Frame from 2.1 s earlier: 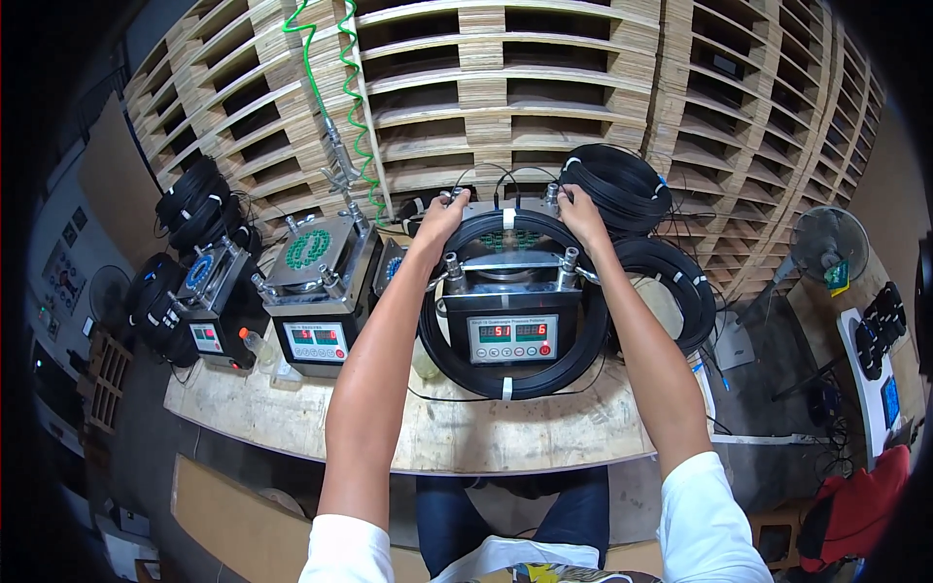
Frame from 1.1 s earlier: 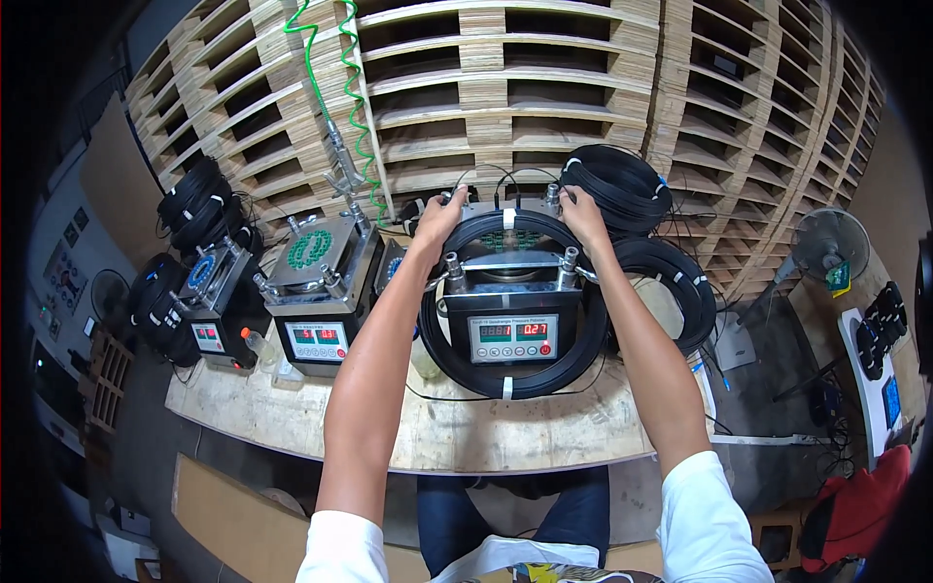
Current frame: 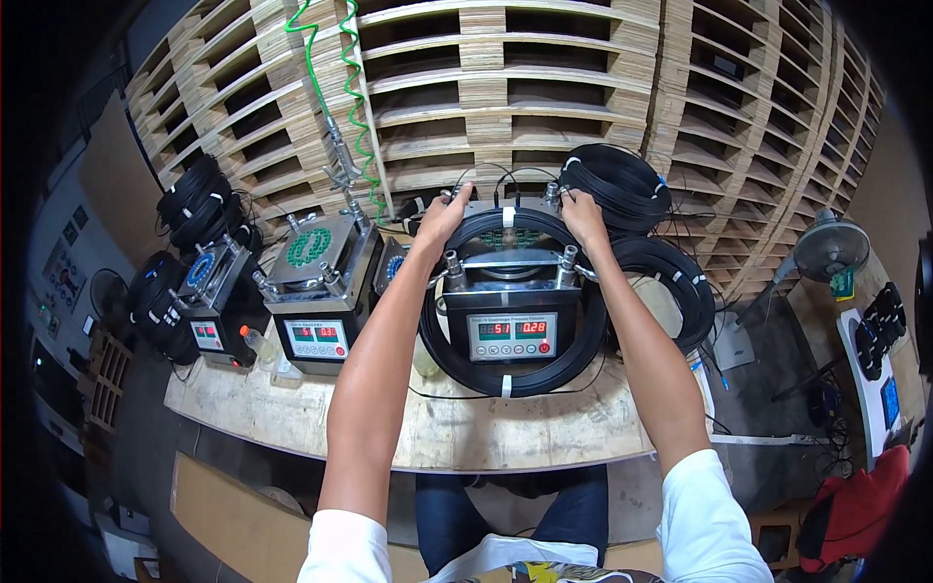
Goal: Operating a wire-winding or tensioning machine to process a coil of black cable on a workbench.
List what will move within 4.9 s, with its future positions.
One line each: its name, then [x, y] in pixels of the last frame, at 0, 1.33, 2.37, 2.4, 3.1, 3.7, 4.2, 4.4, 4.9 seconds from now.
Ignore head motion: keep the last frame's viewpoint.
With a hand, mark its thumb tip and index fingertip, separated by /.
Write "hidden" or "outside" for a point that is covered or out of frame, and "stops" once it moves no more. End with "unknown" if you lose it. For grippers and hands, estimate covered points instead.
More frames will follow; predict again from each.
left hand: [469, 185]/[445, 200] [463, 182]/[449, 198] [455, 191]/[436, 195] [455, 191]/[436, 195] [451, 196]/[441, 202] [443, 198]/[434, 205] [450, 199]/[436, 197] [460, 195]/[431, 176] [444, 186]/[456, 195]
right hand: [564, 194]/[564, 197] [562, 192]/[565, 193] [556, 189]/[558, 192] [558, 189]/[558, 191] [583, 153]/[560, 182] [559, 181]/[555, 179] [525, 184]/[537, 177] [527, 179]/[521, 188] [580, 182]/[574, 184]

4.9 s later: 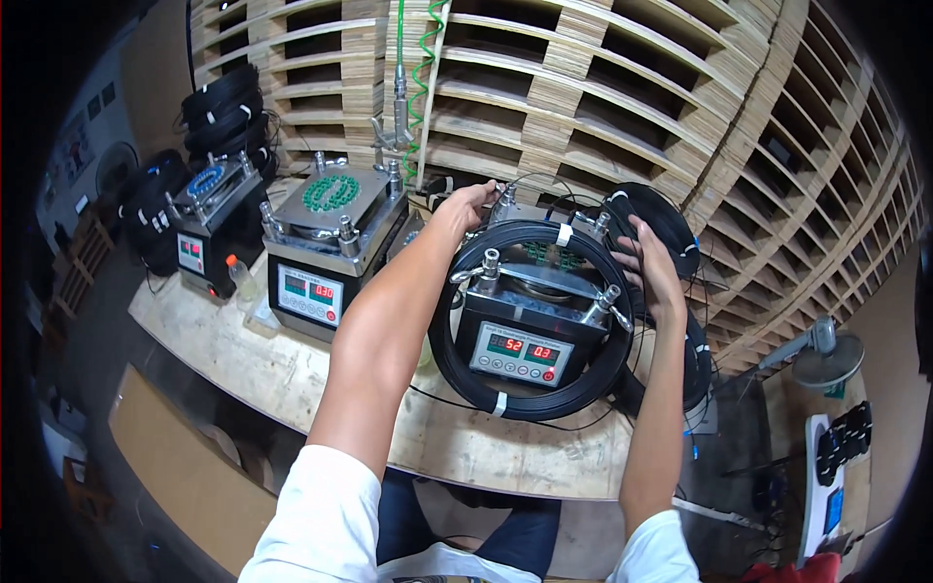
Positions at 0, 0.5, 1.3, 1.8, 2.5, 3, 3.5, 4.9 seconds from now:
left hand: [494, 177]/[504, 190] [497, 177]/[499, 186] [486, 160]/[488, 185] [481, 276]/[474, 267] [479, 272]/[466, 274] [530, 286]/[495, 235] [532, 282]/[495, 226] [528, 286]/[494, 226]
right hand: [639, 224]/[628, 223] [633, 239]/[621, 236] [616, 234]/[603, 231] [638, 240]/[627, 234] [636, 243]/[622, 240] [662, 259]/[659, 254] [625, 312]/[642, 311] [576, 263]/[588, 272]

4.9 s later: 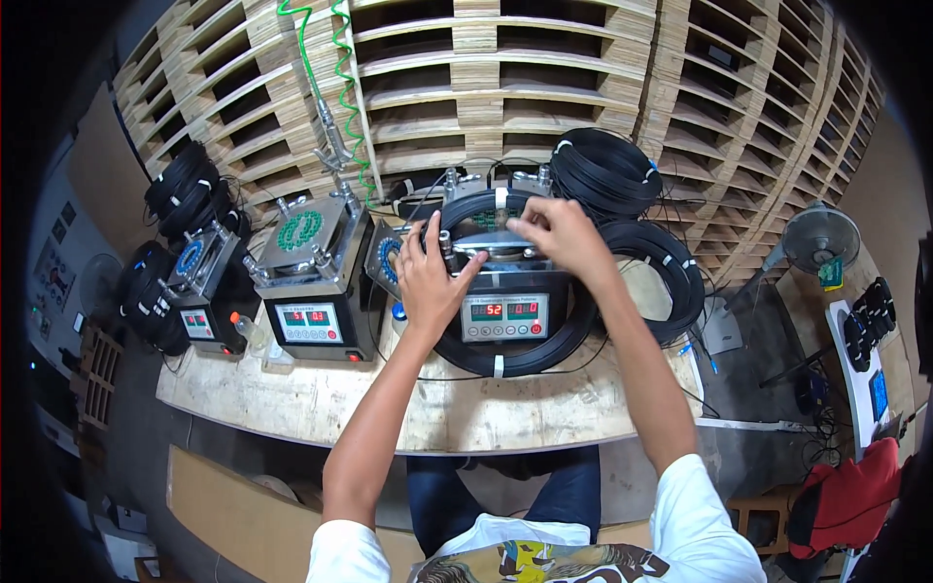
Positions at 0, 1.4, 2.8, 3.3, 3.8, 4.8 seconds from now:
black cable coil with white tape: [503, 283] [503, 283] [503, 283] [503, 283] [500, 281] [503, 254]
left hand: [482, 256]/[435, 214] [492, 198]/[493, 189] [420, 210]/[450, 182] [446, 200]/[442, 221] [464, 226]/[446, 222] [449, 214]/[437, 198]
right hand: [517, 221]/[532, 225] [521, 184]/[528, 181] [563, 197]/[542, 174] [564, 202]/[542, 194] [538, 223]/[542, 206] [569, 185]/[556, 152]

